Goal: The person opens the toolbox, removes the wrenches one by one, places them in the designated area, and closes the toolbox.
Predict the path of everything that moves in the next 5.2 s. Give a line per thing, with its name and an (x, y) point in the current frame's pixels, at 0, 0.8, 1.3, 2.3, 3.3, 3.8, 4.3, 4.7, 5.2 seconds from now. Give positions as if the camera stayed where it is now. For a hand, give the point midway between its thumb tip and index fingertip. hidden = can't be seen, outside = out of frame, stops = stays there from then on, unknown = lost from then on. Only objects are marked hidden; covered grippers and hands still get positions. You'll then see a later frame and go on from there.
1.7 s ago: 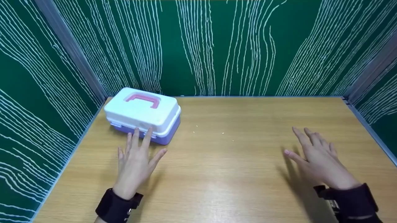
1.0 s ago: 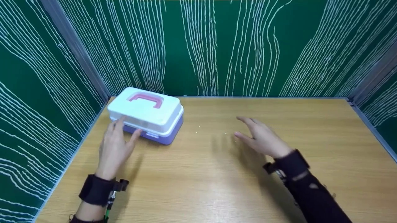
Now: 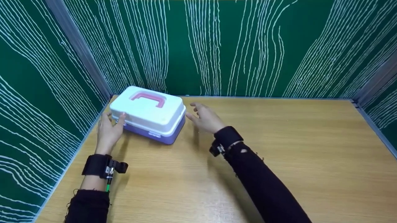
white and purple toolbox with pink handle: (148, 115) (148, 114) (148, 115) (158, 116) (181, 122) (194, 127) (206, 132) (215, 137) (227, 143)
left hand: (124, 111) (123, 108) (125, 108) (135, 108) (157, 109) (170, 111) (184, 112) (193, 113) (207, 114)
right hand: (196, 107) (187, 103) (187, 103) (196, 108) (217, 118) (231, 126) (244, 138) (253, 147) (266, 161)

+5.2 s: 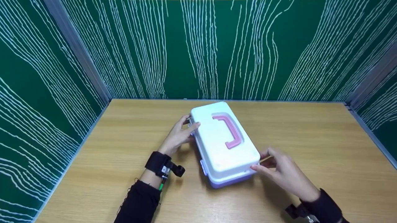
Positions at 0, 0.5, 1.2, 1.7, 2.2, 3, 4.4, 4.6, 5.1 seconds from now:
white and purple toolbox with pink handle: (224, 144) (233, 150) (235, 155) stops
left hand: (204, 117) (216, 119) (220, 121) (219, 122) (218, 127) (250, 177) stops
right hand: (262, 161) (270, 175) (270, 184) (269, 183) (275, 150) (260, 146) stops

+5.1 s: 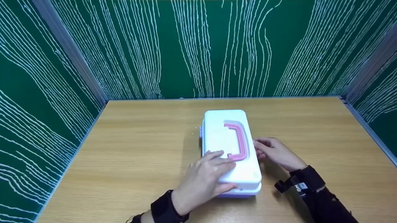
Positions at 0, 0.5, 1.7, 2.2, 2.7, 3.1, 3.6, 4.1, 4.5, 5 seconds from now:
left hand: (245, 175) (245, 174) (245, 175) (245, 175) (245, 174) (245, 174) (246, 174) (246, 174) (246, 174) (225, 146)
right hand: (258, 143) (259, 141) (262, 137) (265, 138) (272, 139) (272, 142) (267, 148) (261, 150) (259, 149) (261, 141)

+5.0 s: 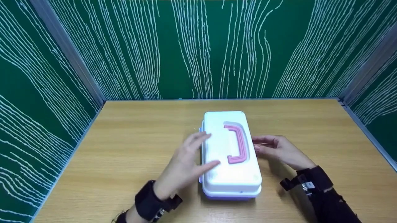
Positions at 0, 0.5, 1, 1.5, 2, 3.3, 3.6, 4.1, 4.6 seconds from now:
left hand: (225, 149) (214, 148) (216, 150) (218, 150) (218, 149) (217, 146) (236, 155) (265, 173) (265, 168)
right hand: (260, 143) (259, 144) (259, 144) (262, 143) (261, 141) (262, 135) stops

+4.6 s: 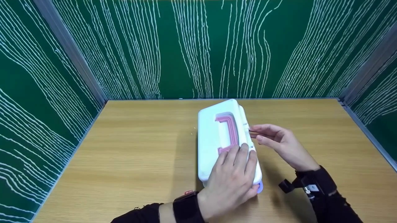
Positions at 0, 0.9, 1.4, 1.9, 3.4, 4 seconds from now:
left hand: (263, 167) (261, 165) (258, 165) (254, 164) (242, 162) (233, 159)
right hand: (262, 132) (260, 138) (258, 141) stops

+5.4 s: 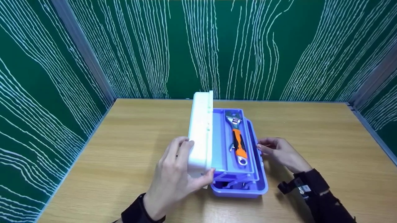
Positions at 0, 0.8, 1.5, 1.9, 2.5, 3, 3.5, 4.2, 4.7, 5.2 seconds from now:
white and purple toolbox with pink handle: (227, 151) (223, 151) (217, 151) (215, 152) stops
left hand: (213, 156) (198, 156) (183, 162) (176, 164) (174, 164) (173, 165) (172, 167) (172, 172) (174, 175) (175, 177)

